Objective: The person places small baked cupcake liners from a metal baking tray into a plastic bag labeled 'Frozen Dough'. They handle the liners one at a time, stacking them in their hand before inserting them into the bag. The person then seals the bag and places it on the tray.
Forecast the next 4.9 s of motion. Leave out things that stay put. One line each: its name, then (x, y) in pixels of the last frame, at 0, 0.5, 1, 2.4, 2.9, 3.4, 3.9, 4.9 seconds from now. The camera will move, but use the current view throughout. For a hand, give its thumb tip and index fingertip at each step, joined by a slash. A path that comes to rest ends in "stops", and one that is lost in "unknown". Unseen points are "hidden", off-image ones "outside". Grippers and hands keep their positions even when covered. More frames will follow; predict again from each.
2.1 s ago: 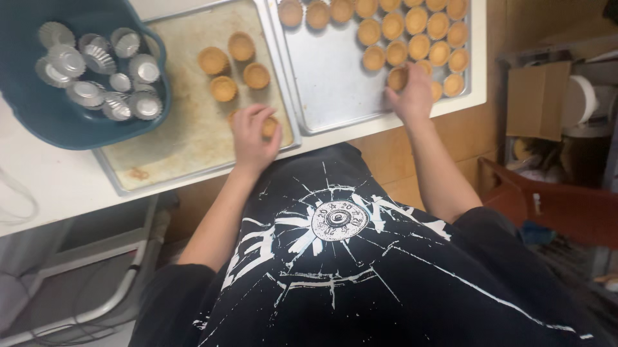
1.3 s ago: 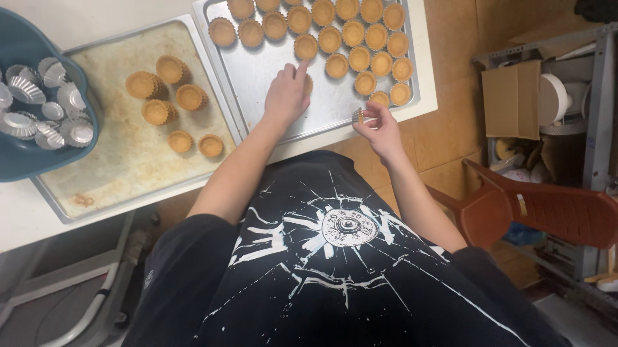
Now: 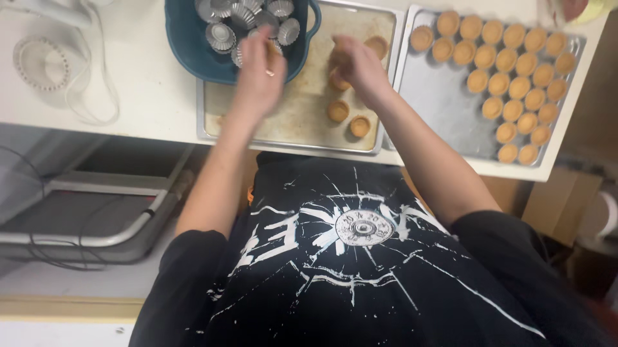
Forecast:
baked tart shell: (342, 53) (359, 112) (327, 127) (327, 127) (327, 127) (327, 127) hidden hidden
baked tart shell: (269, 50) (337, 100) (338, 101) (302, 111) (302, 111) (302, 111) hidden hidden
baked tart shell: (422, 39) hidden hidden hidden (249, 70) (266, 86) (312, 105) hidden
baked tart shell: (508, 153) (508, 153) (508, 153) hidden hidden (331, 88) (337, 118) hidden
stack of tart shells: (338, 111) (338, 111) (338, 111) (338, 111) (338, 111) (338, 111) (312, 106) (327, 96)
stack of tart shells: (359, 126) (359, 126) (359, 126) (359, 126) (359, 126) (359, 126) (334, 118) (364, 106)
fluted metal tart mold: hidden hidden hidden (380, 79) (271, 66) hidden hidden hidden
fluted metal tart mold: hidden hidden hidden (464, 133) (329, 78) hidden hidden hidden
left hand: (278, 55)/(268, 27) (333, 119)/(345, 90) (334, 122)/(342, 94) (374, 69)/(385, 60) (260, 58)/(265, 54) (282, 99)/(273, 61) (314, 121)/(323, 94) (328, 116)/(333, 82)
right hand: (346, 41)/(331, 35) (351, 126)/(362, 98) (361, 136)/(377, 105) (488, 132)/(463, 114) (338, 69)/(328, 73) (324, 101)/(334, 77) (332, 133)/(338, 106) (357, 122)/(365, 94)

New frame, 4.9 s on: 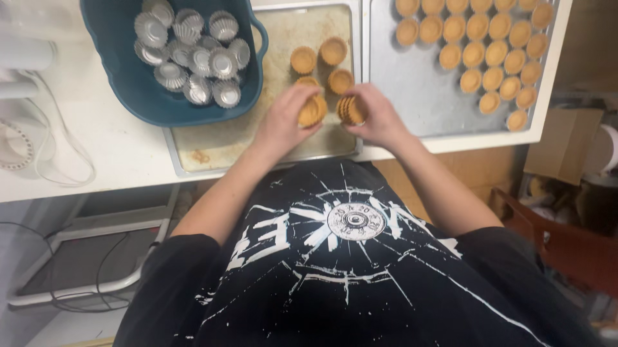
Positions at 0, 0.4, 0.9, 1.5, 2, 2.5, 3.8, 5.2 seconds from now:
stack of tart shells: (311, 111) (309, 16) (319, 24) (323, 56) stops
stack of tart shells: (351, 110) (351, 14) (357, 12) (365, 38) (372, 60) stops
baked tart shell: (407, 32) (407, 32) (407, 32) (407, 32) (389, 36) (394, 108) (317, 138) (341, 154)
baked tart shell: (489, 102) (489, 102) (489, 102) (489, 102) (499, 116) (481, 144) (359, 136) (370, 156)
baked tart shell: (430, 30) (430, 30) (430, 30) (430, 30) (430, 30) (430, 30) hidden (412, 72)
baked tart shell: (492, 79) (492, 79) (492, 79) (492, 79) (492, 79) (492, 79) hidden (486, 112)
left hand: (318, 126)/(316, 94) (303, 36)/outside (304, 32)/(317, 9) (383, 52)/(393, 8) (397, 60)/(405, 22) (399, 114)/(398, 95) (322, 150)/(316, 125) (403, 81)/(406, 56)
right hand: (349, 125)/(350, 97) (353, 42)/(343, 5) (362, 44)/(353, 3) (465, 132)/(486, 116) (471, 117)/(493, 99) (454, 143)/(458, 126) (351, 142)/(358, 118) (469, 123)/(478, 99)

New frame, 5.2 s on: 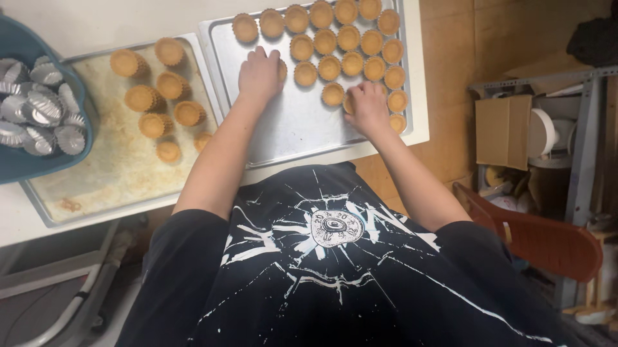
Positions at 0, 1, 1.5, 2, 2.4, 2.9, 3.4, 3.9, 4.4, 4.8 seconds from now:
baked tart shell: (278, 71) hidden hidden hidden hidden hidden hidden (293, 119) (289, 120) (286, 121)
baked tart shell: (351, 103) (188, 129) (153, 96) (240, 133) (235, 142) (228, 153) stops
fluted metal tart mold: hidden (122, 156) (107, 144) (155, 149) (253, 152) (282, 116) (287, 122) (94, 105) hidden hidden
fluted metal tart mold: hidden (206, 112) (145, 102) hidden hidden hidden hidden hidden hidden hidden
left hand: (277, 81)/(274, 56) (102, 150)/(126, 132) (81, 134)/(114, 124) (133, 141)/(159, 132) (254, 137)/(263, 134) (279, 123)/(266, 97) (287, 136)/(290, 98) (75, 115)/(72, 92) (297, 145)/(290, 116) (288, 130)/(286, 111)
right hand: (348, 116)/(349, 92) (202, 101)/(196, 102) (139, 101)/(144, 89) (238, 127)/(243, 127) (311, 145)/(310, 148) (348, 146)/(345, 147) (356, 137)/(355, 138) (343, 129)/(341, 131) (330, 145)/(329, 145) (343, 144)/(342, 145)

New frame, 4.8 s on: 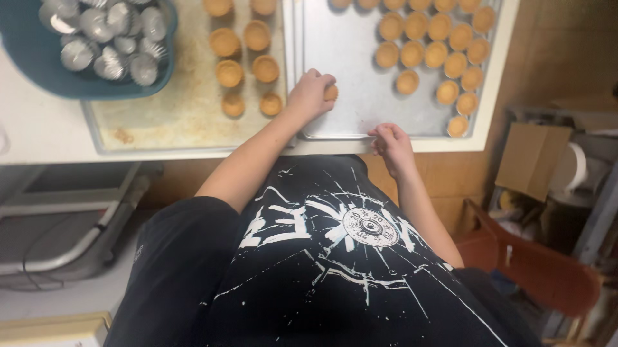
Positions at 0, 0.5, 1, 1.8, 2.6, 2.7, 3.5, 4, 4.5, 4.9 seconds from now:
baked tart shell: (329, 93) (299, 124) (233, 137) (229, 132) (233, 141) stops
baked tart shell: (270, 104) (270, 104) (270, 104) (261, 134) (276, 147) stops
baked tart shell: (407, 82) (407, 82) (407, 82) (407, 82) (394, 114) (387, 119) (353, 122) (324, 125) (199, 49) (257, 105)
baked tart shell: (386, 55) (386, 55) (386, 55) (386, 55) (386, 55) (386, 55) (291, 88) (235, 107) (166, 93) (179, 95)
fluted metal tart mold: hidden hidden hidden hidden hidden hidden (345, 106) (258, 114) (122, 45) hidden
fluted metal tart mold: hidden hidden hidden hidden hidden hidden (389, 129) (317, 113) hidden hidden
left hand: (329, 102)/(331, 83) (304, 124)/(307, 110) (241, 131)/(239, 123) (240, 128)/(236, 117) (260, 134)/(258, 127) (310, 130)/(309, 116) (344, 106)/(347, 88) (244, 109)/(257, 100) (137, 50)/(93, 19) (187, 95)/(184, 79)
right hand: (380, 128)/(378, 129) (363, 113)/(360, 115) (337, 125)/(337, 126) (278, 137)/(284, 118) (379, 115)/(407, 101) (375, 118)/(395, 103) (406, 127)/(385, 119) (326, 100)/(316, 103) (205, 36)/(209, 35) (272, 95)/(271, 91)

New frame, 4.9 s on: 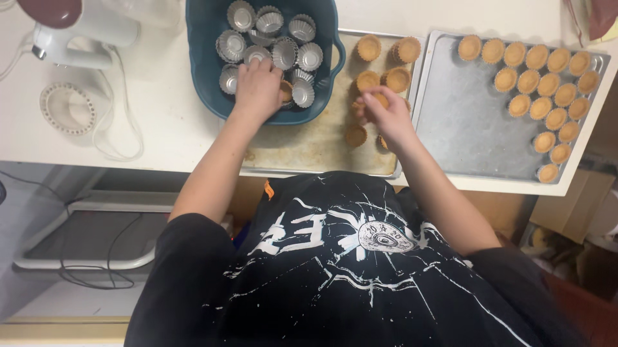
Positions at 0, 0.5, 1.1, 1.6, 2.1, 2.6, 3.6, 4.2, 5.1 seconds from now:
baked tart shell: (379, 100) (418, 141) (407, 117) (431, 124) (431, 124) (431, 124) (431, 124) hidden hidden
baked tart shell: (284, 92) (302, 79) (373, 120) (393, 114) (453, 129) (453, 129) (453, 129) hidden hidden
baked tart shell: (547, 173) (547, 173) (547, 173) (547, 173) (547, 173) (555, 159) hidden hidden (415, 129)
baked tart shell: (519, 106) (519, 106) (519, 106) (519, 106) (519, 106) (519, 106) hidden hidden (368, 129)
fluted metal tart mold: hidden hidden hidden hidden hidden hidden (503, 151) (442, 125) hidden
left hand: (279, 94)/(279, 78) (282, 84)/(277, 77) (349, 119)/(345, 114) (351, 115)/(344, 107) (377, 121)/(375, 118) (458, 114)/(463, 88) (451, 130)/(460, 112) (393, 104)/(401, 104) (377, 142)/(377, 112)
right hand: (367, 96)/(363, 93) (403, 151)/(414, 126) (388, 138)/(397, 107) (406, 131)/(416, 117) (427, 134)/(429, 124) (507, 158)/(553, 139) (513, 149)/(500, 139) (458, 109)/(432, 117) (405, 138)/(417, 117)

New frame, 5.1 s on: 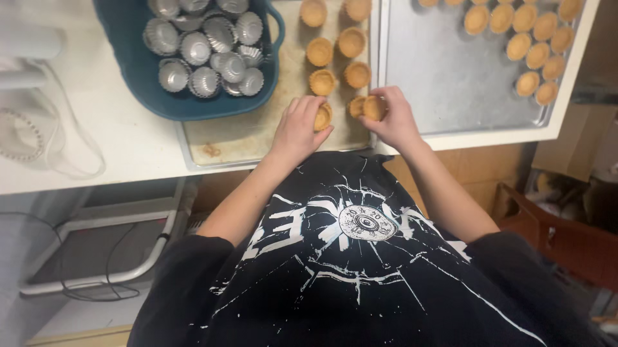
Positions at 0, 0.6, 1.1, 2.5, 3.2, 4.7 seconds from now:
baked tart shell: (374, 108) (361, 104) (368, 104) (341, 127) stops
baked tart shell: (322, 116) (323, 111) (322, 110) (251, 126) (251, 126) hidden
baked tart shell: (476, 19) hidden hidden (421, 37) hidden (254, 137)
baked tart shell: (547, 93) (547, 93) (547, 93) (514, 102) hidden hidden
left hand: (330, 130)/(323, 98) (325, 127)/(330, 97) (331, 127)/(330, 98) (415, 63)/(413, 27) (404, 101)/(416, 91) (265, 136)/(258, 111)
right hand: (364, 119)/(373, 94) (360, 119)/(363, 91) (361, 120)/(364, 90) (484, 109)/(506, 93) (523, 119)/(492, 103) (282, 125)/(277, 114)

